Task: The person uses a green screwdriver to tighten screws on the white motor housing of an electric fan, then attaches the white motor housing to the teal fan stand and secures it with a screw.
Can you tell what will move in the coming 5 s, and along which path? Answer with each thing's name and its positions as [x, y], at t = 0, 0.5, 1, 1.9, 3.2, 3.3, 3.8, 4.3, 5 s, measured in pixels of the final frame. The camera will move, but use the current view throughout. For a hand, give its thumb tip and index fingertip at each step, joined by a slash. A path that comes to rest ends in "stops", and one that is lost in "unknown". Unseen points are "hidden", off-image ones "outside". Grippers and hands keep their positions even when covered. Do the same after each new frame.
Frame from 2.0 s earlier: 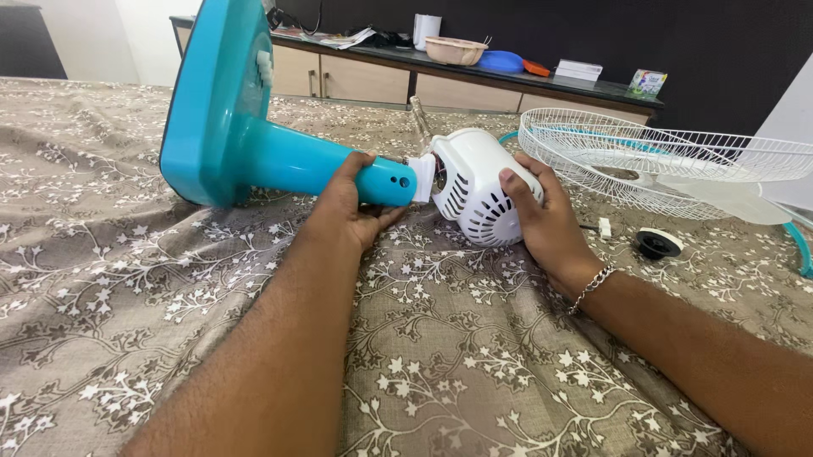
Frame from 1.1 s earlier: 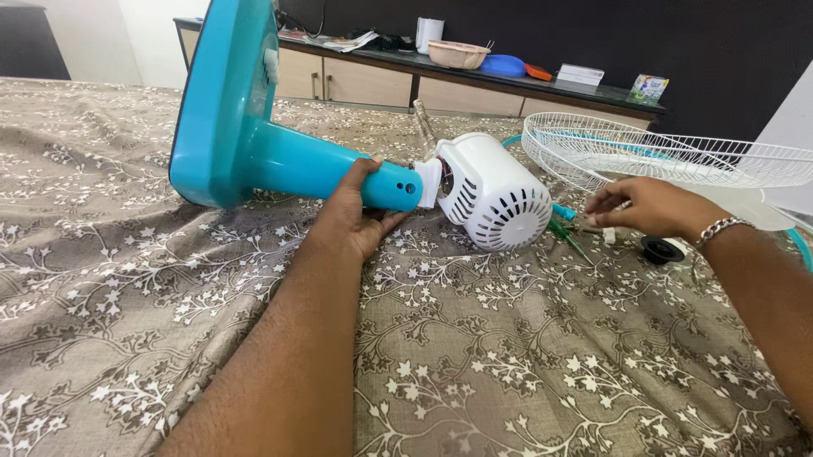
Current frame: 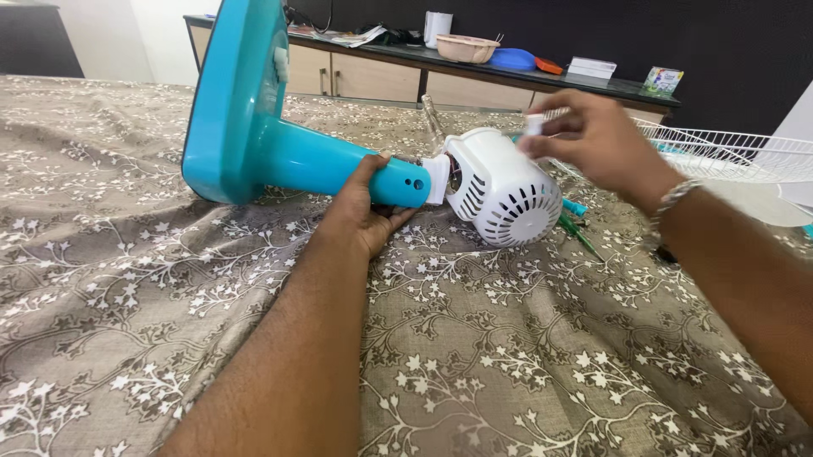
white plastic wing knob: [533, 126] [416, 170] [410, 181] [412, 181] [412, 178] [410, 180] stops
right hand: [525, 144]/[534, 119] [424, 184]/[427, 163] [409, 205]/[414, 169] [412, 225]/[398, 155] [413, 194]/[440, 198] [413, 198]/[421, 179] [409, 190]/[412, 170] [421, 203]/[411, 169] [411, 203]/[424, 184]

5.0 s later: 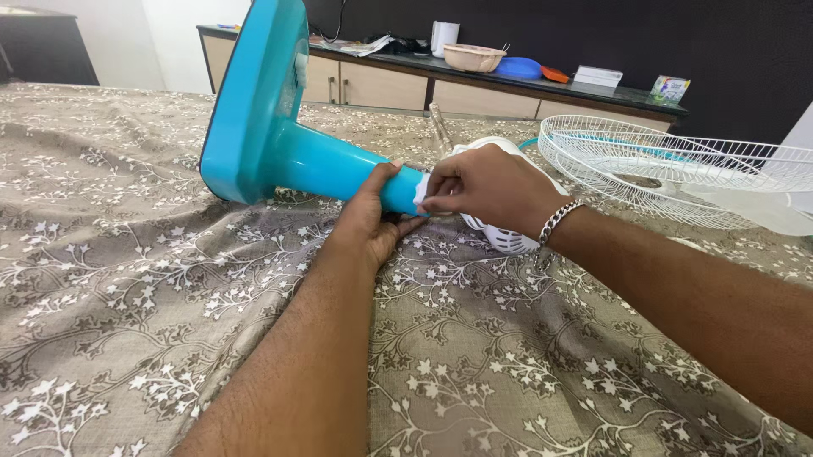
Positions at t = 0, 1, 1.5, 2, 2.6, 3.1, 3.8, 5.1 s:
right hand: [423, 208]/[436, 190] [423, 202]/[447, 188] [429, 206]/[446, 196] [434, 203]/[444, 187] [426, 207]/[424, 176] [486, 113]/[483, 116] [596, 233]/[585, 229] [493, 202]/[476, 211]

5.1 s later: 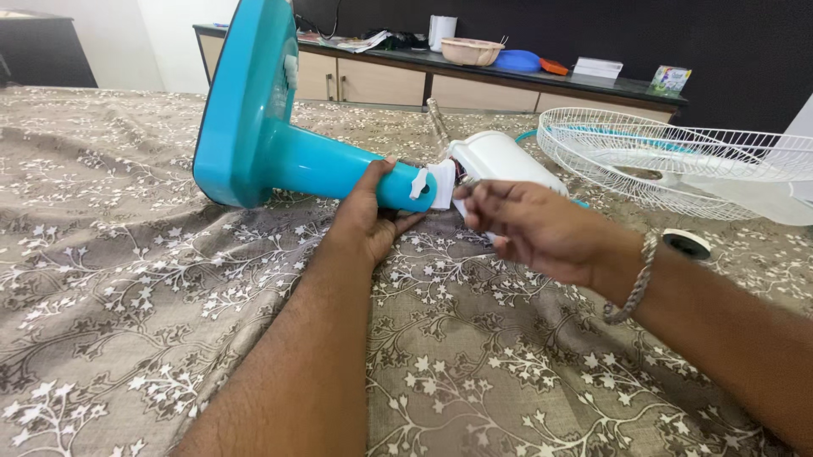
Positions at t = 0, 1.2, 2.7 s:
small metal screw: [465, 189] [448, 233] hidden
right hand: [487, 199]/[471, 208] [465, 255]/[450, 255] [486, 214]/[492, 262]

